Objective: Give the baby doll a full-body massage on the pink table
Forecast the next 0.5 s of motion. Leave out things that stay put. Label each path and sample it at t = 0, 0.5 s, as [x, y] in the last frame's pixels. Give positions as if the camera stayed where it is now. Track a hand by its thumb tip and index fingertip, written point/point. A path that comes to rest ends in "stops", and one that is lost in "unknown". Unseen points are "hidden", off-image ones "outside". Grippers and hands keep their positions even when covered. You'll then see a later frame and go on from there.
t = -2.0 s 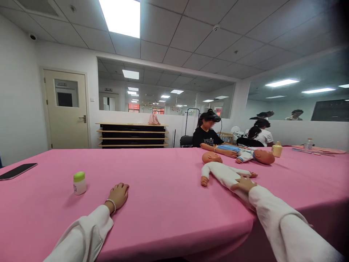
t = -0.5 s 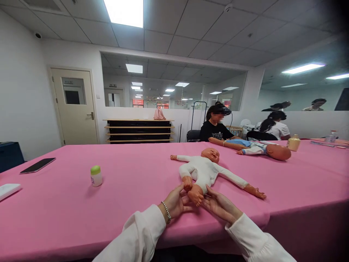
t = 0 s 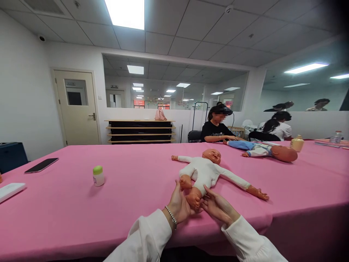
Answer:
left hand: [176, 180]/[198, 188] [184, 185]/[198, 194]
right hand: [200, 187]/[198, 188] [204, 207]/[201, 197]

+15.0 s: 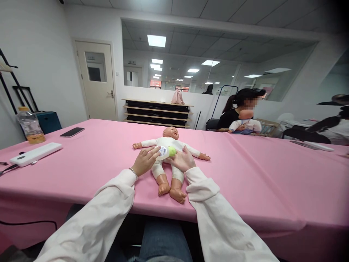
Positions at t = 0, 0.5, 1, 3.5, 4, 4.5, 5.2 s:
small white bottle with green cap: [167, 152] [166, 152] [164, 152] [128, 150] stops
left hand: [155, 157]/[160, 153] [154, 155]/[160, 153] [152, 155]/[158, 151] [175, 150]/[179, 141] [172, 150]/[175, 141] [175, 153]/[179, 144] [169, 149]/[172, 140]

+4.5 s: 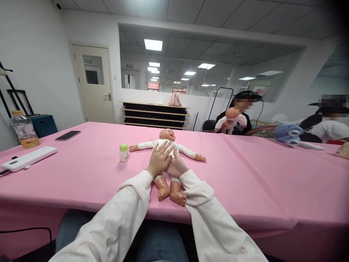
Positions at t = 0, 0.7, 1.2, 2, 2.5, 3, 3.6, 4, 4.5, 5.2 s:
left hand: [170, 155]/[174, 146] [164, 151]/[167, 142] [166, 154]/[171, 145] [166, 154]/[170, 145] [171, 159]/[176, 150] [165, 152]/[167, 143] [161, 135]/[161, 130] [163, 128]/[159, 124] [166, 130]/[164, 130] [164, 131]/[165, 130]

